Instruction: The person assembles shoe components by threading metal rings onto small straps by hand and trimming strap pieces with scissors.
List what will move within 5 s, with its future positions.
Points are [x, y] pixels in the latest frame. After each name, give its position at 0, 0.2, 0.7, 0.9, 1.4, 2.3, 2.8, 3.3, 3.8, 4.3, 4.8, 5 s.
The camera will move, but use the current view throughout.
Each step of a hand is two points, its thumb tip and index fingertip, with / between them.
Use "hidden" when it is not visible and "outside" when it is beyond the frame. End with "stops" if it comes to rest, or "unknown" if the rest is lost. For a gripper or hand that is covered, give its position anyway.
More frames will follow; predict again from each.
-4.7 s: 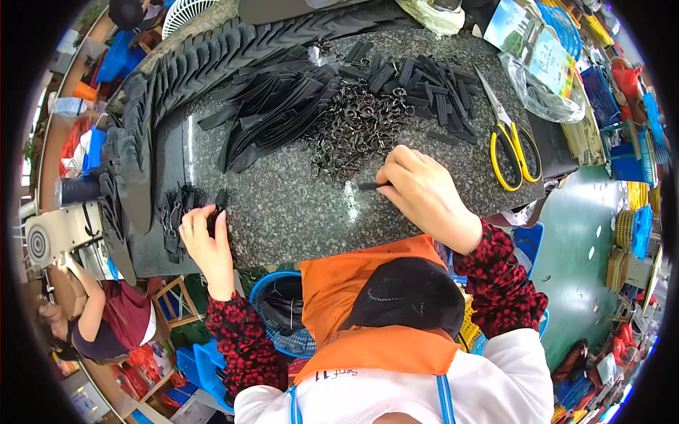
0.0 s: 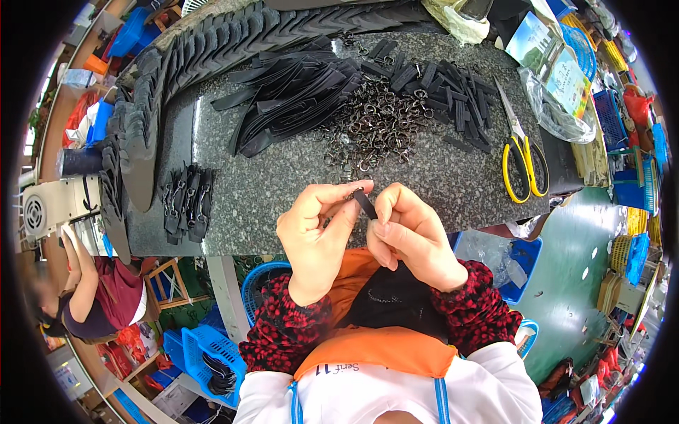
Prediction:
short black strap: [366, 205] [364, 195] [368, 199] [374, 205] [402, 194] [413, 196] [407, 199] [375, 214] [379, 208] [383, 202] [386, 198] [381, 196]
metal ring clasp: [358, 192] [366, 199] [376, 202] [381, 200] [395, 196] [400, 201] [403, 203] [373, 226] hidden hidden hidden hidden
long black strap: hidden hidden hidden hidden hidden [252, 161] [269, 165] [375, 192] [377, 219] [381, 219] [374, 210] [374, 209]
bunch of long black straps: hidden hidden hidden hidden [274, 104] [291, 149] [297, 146] [289, 147] stops
left hand: [354, 200]/[353, 187] [359, 207]/[360, 194] [366, 214]/[373, 205] [371, 217]/[376, 209] [323, 138]/[309, 103] [248, 146]/[232, 142] [269, 169]/[264, 159] [358, 207]/[365, 192] [372, 220]/[379, 202] [379, 223]/[373, 208] [372, 217]/[373, 204] [368, 215]/[368, 201]
right hand: [381, 223]/[382, 220] [381, 215]/[381, 198] [382, 203]/[382, 195] [384, 208]/[386, 199] [411, 196]/[416, 192] [422, 197]/[427, 193] [417, 200]/[421, 196] [387, 215]/[386, 205] [380, 219]/[387, 205] [397, 209]/[393, 204] [388, 217]/[397, 203] [384, 214]/[392, 201]

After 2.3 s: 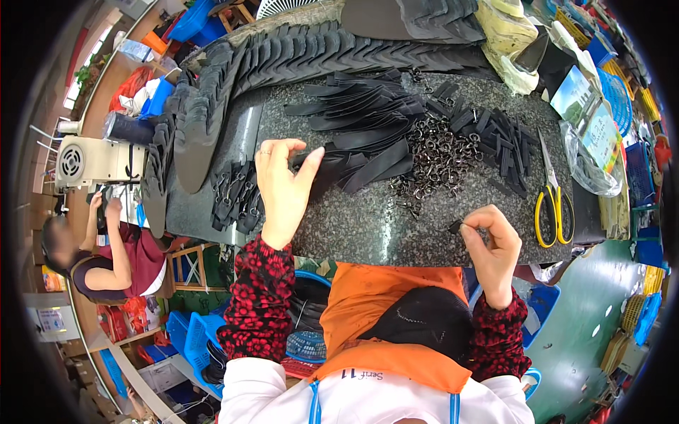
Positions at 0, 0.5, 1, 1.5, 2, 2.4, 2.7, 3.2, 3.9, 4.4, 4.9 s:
short black strap: [456, 227] [451, 228] [424, 236] [428, 231] [432, 227] [435, 223] [430, 222] [431, 197] hidden hidden hidden
metal ring clasp: [445, 228] [447, 231] [420, 246] hidden hidden hidden hidden [447, 218] [412, 217] [386, 222] [397, 225]
long black strap: [318, 170] [332, 177] [427, 217] [425, 240] [429, 240] [423, 233] [423, 232] [453, 220] [420, 225] [396, 235] [405, 233]
left hand: [316, 156]/[303, 148] [331, 180]/[328, 170] [411, 227]/[419, 215] [419, 241]/[428, 226] [427, 244]/[424, 230] [420, 238]/[423, 227] [416, 236]/[418, 224] [406, 215]/[412, 210] [401, 225]/[408, 213] [385, 225]/[395, 221] [391, 225]/[401, 222]
right hand: [463, 228]/[468, 225] [459, 231]/[464, 227] [433, 238]/[434, 230] [428, 241]/[437, 229] [443, 234]/[441, 229] [433, 241]/[445, 229] [431, 237]/[439, 227] [462, 224]/[451, 232] [424, 227]/[436, 217] [490, 190]/[494, 186] [498, 193]/[501, 193]

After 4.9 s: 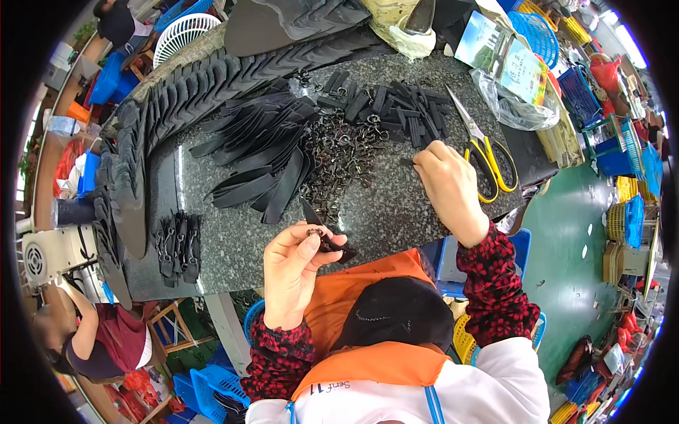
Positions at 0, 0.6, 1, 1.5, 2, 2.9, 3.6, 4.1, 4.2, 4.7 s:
metal ring clasp: [316, 234] [321, 236] [327, 229] [348, 229] [337, 227] hidden hidden hidden hidden [344, 234]
long black strap: [327, 240] [336, 247] [331, 229] [331, 215] [319, 213] [340, 224] [340, 224] [335, 243] stops
short black strap: [408, 162] [415, 160] [418, 198] [352, 250] [344, 248] [336, 231] [338, 241] [345, 232] [346, 231] [351, 223]
left hand: [310, 236]/[319, 230] [317, 239]/[326, 233] [328, 238]/[332, 228] [343, 241]/[346, 227] [334, 241]/[335, 227] [333, 243]/[348, 238] [330, 246]/[335, 223] [336, 246]/[336, 232] [336, 244]/[335, 233] [346, 239]/[339, 225]
right hand: [421, 165]/[423, 164] [427, 165]/[428, 163] [430, 202]/[430, 195] [357, 248]/[367, 235] [348, 247]/[358, 235] [352, 230]/[348, 224] [355, 235]/[356, 228] [346, 251]/[346, 242] [345, 263]/[342, 261] [357, 223]/[354, 213]

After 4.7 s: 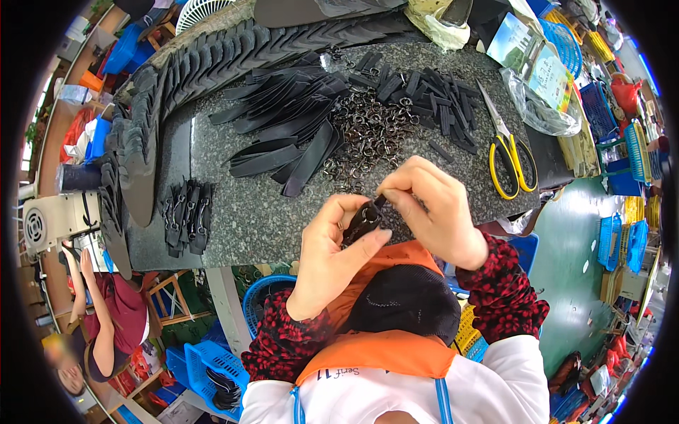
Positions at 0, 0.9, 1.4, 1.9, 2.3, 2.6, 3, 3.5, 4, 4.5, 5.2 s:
yellow-handled scissors: [504, 140] [512, 159] [425, 250] [426, 254] [429, 258] [431, 254] [511, 172] [509, 132] stops
long black strap: [363, 223] [342, 207] [329, 208] [325, 215] [325, 220] [327, 216] [319, 210] [204, 211] [211, 202] [214, 220] [214, 220]
short black strap: [441, 152] [441, 152] [441, 152] [441, 152] [441, 152] [441, 152] [441, 150] [441, 148] [441, 147] [440, 153] [371, 191]
left hand: [371, 219]/[366, 203] [351, 209]/[352, 206] [335, 210]/[341, 197] [339, 213]/[327, 201] [338, 217]/[324, 206] [340, 214]/[325, 203] [324, 223]/[319, 189] [212, 217]/[215, 195] [214, 213]/[213, 203] [311, 172]/[300, 149] [303, 190]/[294, 169]
right hand: [384, 203]/[383, 192] [517, 190]/[522, 152] [439, 288]/[422, 251] [443, 295]/[424, 252] [446, 300]/[426, 256] [443, 299]/[428, 253] [505, 187]/[516, 161] [518, 147]/[520, 127] [448, 160]/[450, 154] [443, 157]/[444, 151] [367, 201]/[370, 180]

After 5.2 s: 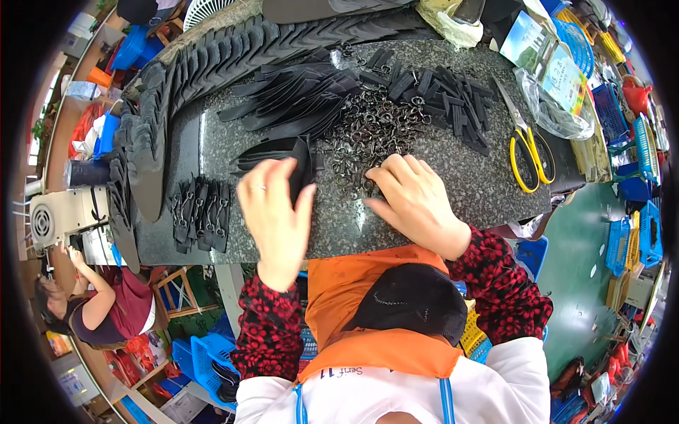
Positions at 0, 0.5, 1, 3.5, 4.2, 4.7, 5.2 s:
short black strap: [378, 193] [373, 192] [380, 210] [344, 224] [366, 219] [373, 225] [383, 223]
metal ring clasp: hidden [339, 187] [314, 190] [345, 227] [372, 213] [374, 217] [381, 217]
long black strap: hidden hidden hidden hidden [298, 165] [304, 173] [313, 169]
bunch of long black straps: [278, 158] [262, 168] stops
left hand: [308, 190]/[299, 169] [333, 191]/[331, 182] [306, 191]/[308, 187] [347, 231]/[351, 219] [297, 172]/[284, 159] [306, 186]/[293, 172] [313, 195]/[301, 176]
right hand: [374, 202]/[377, 181] [388, 196]/[392, 186] [403, 210]/[404, 204] [364, 223]/[362, 213] [389, 211]/[391, 202] [391, 216]/[393, 207] [399, 213]/[401, 206]

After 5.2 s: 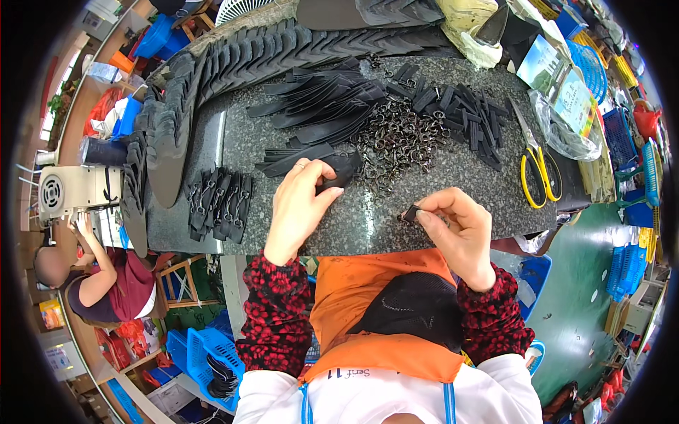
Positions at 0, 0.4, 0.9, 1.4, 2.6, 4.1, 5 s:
short black strap: [412, 213] [413, 215] [387, 242] [385, 227] [388, 210] hidden hidden
metal ring clasp: [402, 217] [405, 221] [382, 252] hidden hidden [363, 222] [345, 219]
long black strap: [339, 170] [342, 178] [337, 188] [388, 218] [379, 226] [371, 210] [353, 233]
left hand: [337, 194]/[327, 175] [341, 193]/[328, 176] [338, 207]/[342, 193] [378, 230]/[387, 215] [378, 229]/[378, 216] [362, 237]/[348, 227] [363, 226]/[364, 221]
right hand: [418, 215]/[421, 208] [420, 216]/[423, 210] [396, 241]/[398, 232] [394, 230]/[399, 224] [397, 228]/[406, 208] [379, 225]/[381, 196] [384, 228]/[387, 221]

